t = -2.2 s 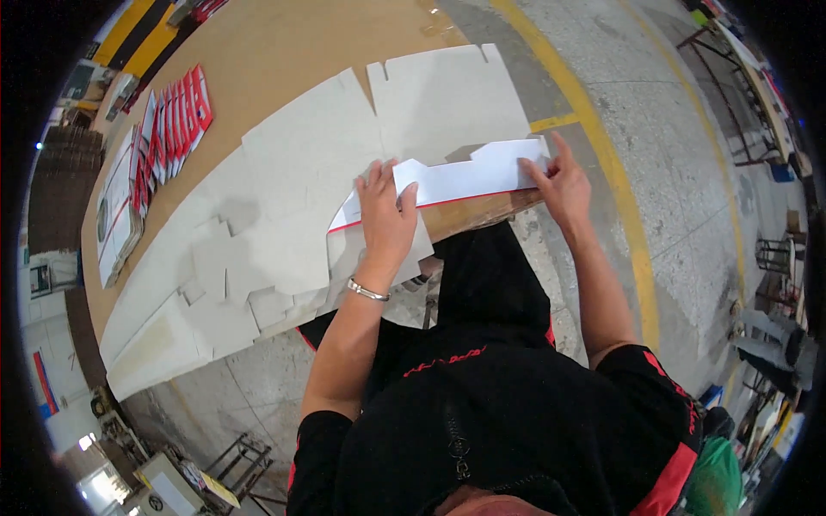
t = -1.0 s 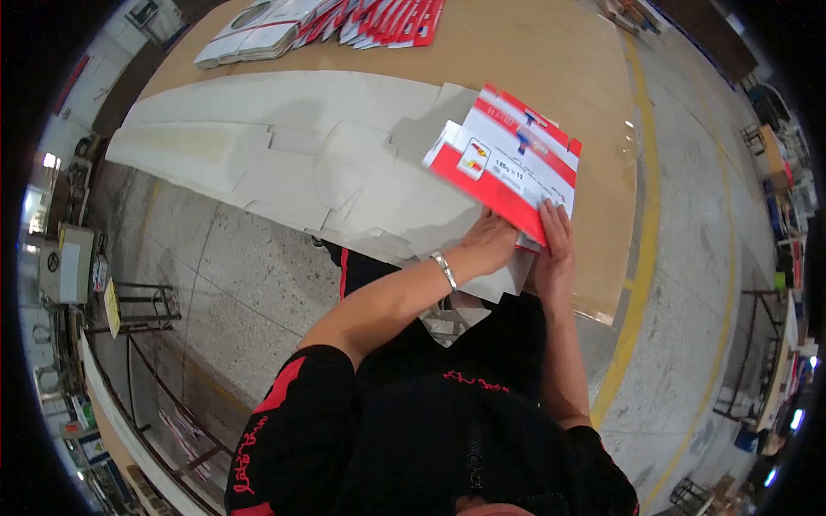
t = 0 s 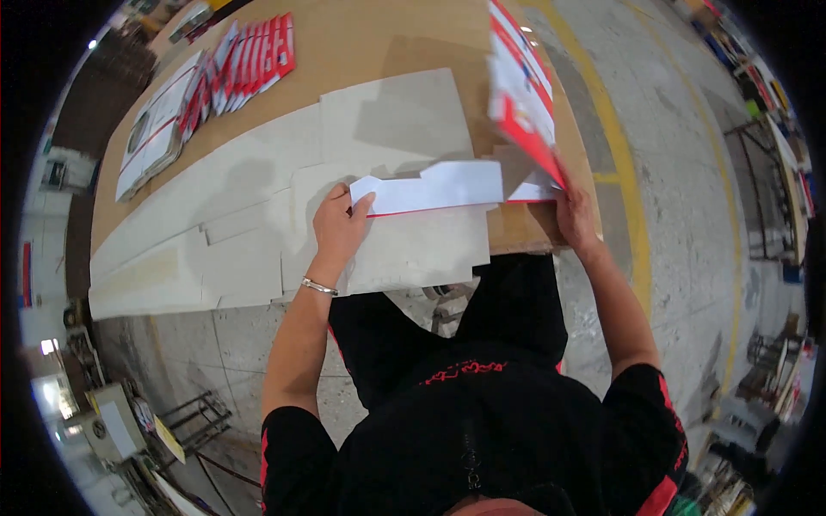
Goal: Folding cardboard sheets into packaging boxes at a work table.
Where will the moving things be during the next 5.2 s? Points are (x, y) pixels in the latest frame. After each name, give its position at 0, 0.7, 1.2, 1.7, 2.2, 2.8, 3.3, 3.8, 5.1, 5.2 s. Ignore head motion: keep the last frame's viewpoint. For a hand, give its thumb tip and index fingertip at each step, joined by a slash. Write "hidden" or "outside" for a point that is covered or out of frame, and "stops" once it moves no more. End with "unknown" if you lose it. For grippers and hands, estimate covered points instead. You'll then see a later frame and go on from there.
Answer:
red and white printed cardboard box blank: (506, 148) (484, 145) (466, 150) (466, 150) (471, 146) (475, 146) (472, 144) (474, 147) (379, 51) (378, 59)
left hand: (367, 202)/(365, 198) (327, 250)/(317, 203) (316, 253)/(330, 214) (320, 201)/(255, 197) (319, 190)/(320, 188) (396, 218)/(398, 178) unknown
right hand: (558, 190)/(553, 153) (425, 228)/(419, 178) (440, 227)/(430, 180) unknown

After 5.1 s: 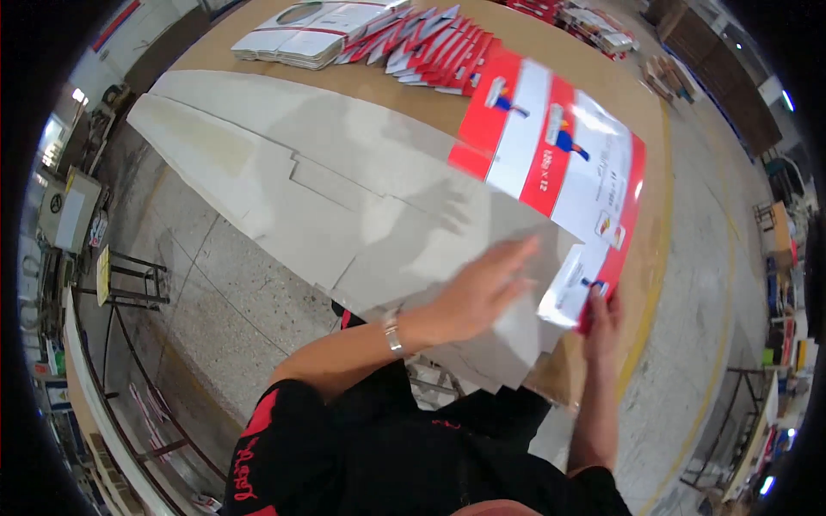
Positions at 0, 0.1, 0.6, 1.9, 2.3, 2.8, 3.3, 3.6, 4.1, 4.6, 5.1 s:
red and white printed cardboard box blank: (565, 161) (554, 161) hidden hidden hidden hidden hidden hidden hidden (488, 71) (488, 71)
red and white printed cardboard box blank: (478, 258) (478, 258) (478, 258) (478, 258) (478, 258) (478, 258) (478, 258) (478, 258) (478, 258) (478, 258) (479, 284)
left hand: (517, 288)/(527, 244) (419, 282)/(428, 269) (362, 370)/(355, 375) (367, 422)/(364, 426) (375, 401)/(370, 404) (361, 408)/(362, 417) (359, 411)/(361, 417) (369, 417)/(362, 423) (361, 438)/(362, 444) (374, 313)/(370, 300) (378, 292)/(377, 260)
right hand: (592, 290)/(597, 269) (611, 247)/(614, 228) (462, 321)/(458, 314) (325, 378)/(336, 359) (315, 382)/(325, 365) (305, 384)/(312, 362) (301, 356)/(308, 332) (309, 354)/(319, 332) (345, 431)/(333, 416) (519, 395)/(523, 357) (540, 366)/(524, 346)

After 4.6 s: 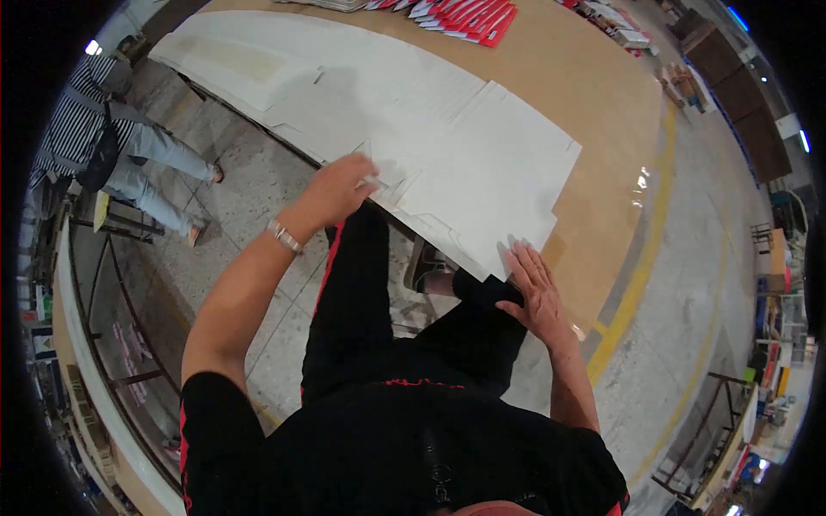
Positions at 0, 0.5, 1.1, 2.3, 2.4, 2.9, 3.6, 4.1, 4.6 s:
red and white printed cardboard box blank: (478, 181) (475, 176) (607, 252) (570, 256) (560, 255) (585, 248) (540, 174) (575, 208) (579, 228)
left hand: (374, 188)/(372, 178) (380, 179)/(383, 156) (477, 170)/(520, 166) (527, 254)/(536, 246) (521, 257)/(533, 253) (546, 268)/(562, 237) (519, 261)/(538, 238) (435, 189)/(458, 177) (472, 192)/(478, 183)
right hand: (505, 301)/(512, 253) (528, 268)/(513, 240) (599, 352)/(612, 329) (581, 319)/(615, 326) (583, 318)/(615, 320) (638, 320)/(664, 321) (559, 249)/(561, 224) (607, 274)/(615, 247) (584, 294)/(599, 267)

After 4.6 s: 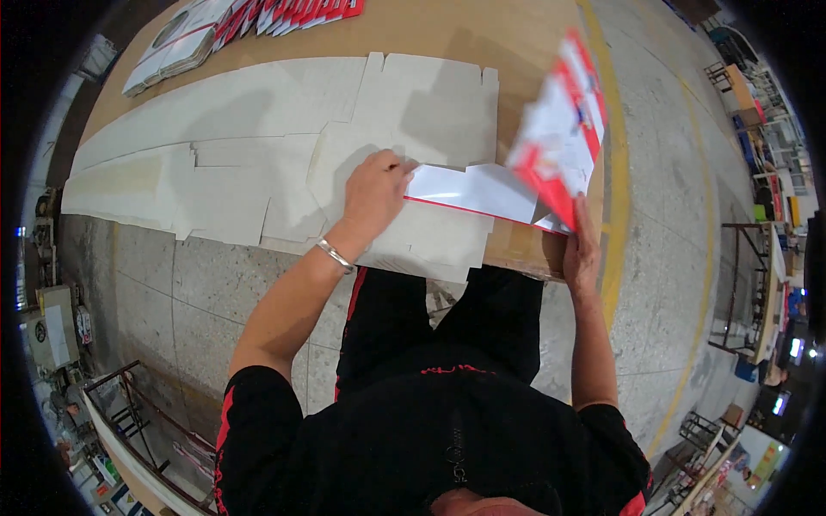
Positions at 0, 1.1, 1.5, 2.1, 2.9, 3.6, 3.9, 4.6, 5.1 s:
red and white printed cardboard box blank: (536, 168) (516, 158) (514, 158) (519, 155) (514, 157) stops
left hand: (405, 185)/(407, 172) (353, 171)/(323, 122) (364, 144)/(341, 126) (432, 195)/(446, 159) (428, 200)/(443, 165) (429, 196)/(438, 159) (429, 197)/(436, 159) (429, 197)/(436, 159) (429, 195)/(435, 166)
right hand: (571, 230)/(576, 198) (462, 232)/(468, 180) (466, 226)/(465, 183) (499, 209)/(476, 178) (491, 224)/(474, 194) unknown

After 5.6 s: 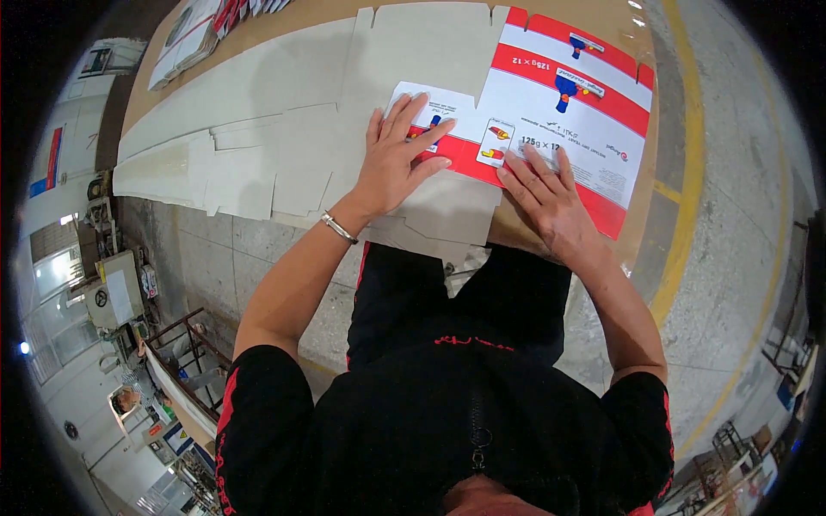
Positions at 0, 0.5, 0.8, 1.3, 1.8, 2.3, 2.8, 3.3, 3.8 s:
red and white printed cardboard box blank: (552, 123) (552, 132) (547, 126) (541, 122) (515, 124) (454, 103) outside outside outside
red and white printed cardboard box blank: (400, 90) (400, 90) (400, 90) (400, 90) (400, 90) (400, 90) (400, 90) (400, 90) (420, 133)
left hand: (447, 166)/(452, 129) (455, 157)/(455, 110) (484, 106)/(470, 67) (513, 111)/(501, 91) (517, 124)/(509, 105) (515, 136)/(527, 94) (372, 121)/(363, 82) (346, 160)/(326, 117) (344, 142)/(326, 101)
right hand: (524, 203)/(502, 168) (527, 205)/(507, 171) (534, 202)/(510, 165) (538, 180)/(541, 143) (592, 175)/(623, 142) (703, 202)/(696, 166) (518, 34)/(522, 12) outside (475, 47)/(474, 9)

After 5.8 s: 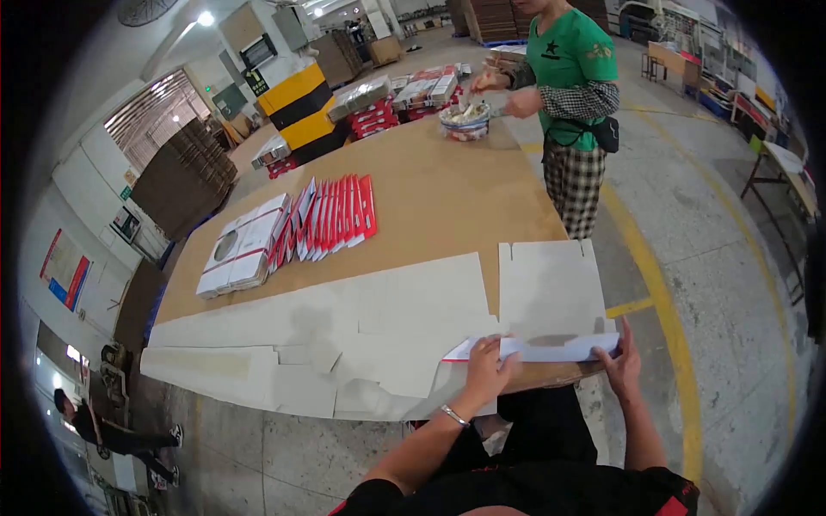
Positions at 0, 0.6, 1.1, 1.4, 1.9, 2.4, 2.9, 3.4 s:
red and white printed cardboard box blank: (536, 316) (529, 295) (555, 283) (475, 300) (526, 299) (546, 302) (526, 293) (529, 293)
left hand: (517, 360)/(517, 346) (522, 340)/(512, 311) (512, 350)/(511, 324) (524, 358)/(515, 322) (436, 364)/(440, 354) (459, 343)/(452, 339) (459, 384)/(440, 337) (426, 383)/(428, 351)
right hand: (595, 354)/(626, 317) (590, 308)/(627, 268) (555, 319)/(554, 309) (533, 327)/(520, 311) (598, 308)/(585, 290) (601, 326)/(593, 299) (506, 367)/(499, 327) unknown

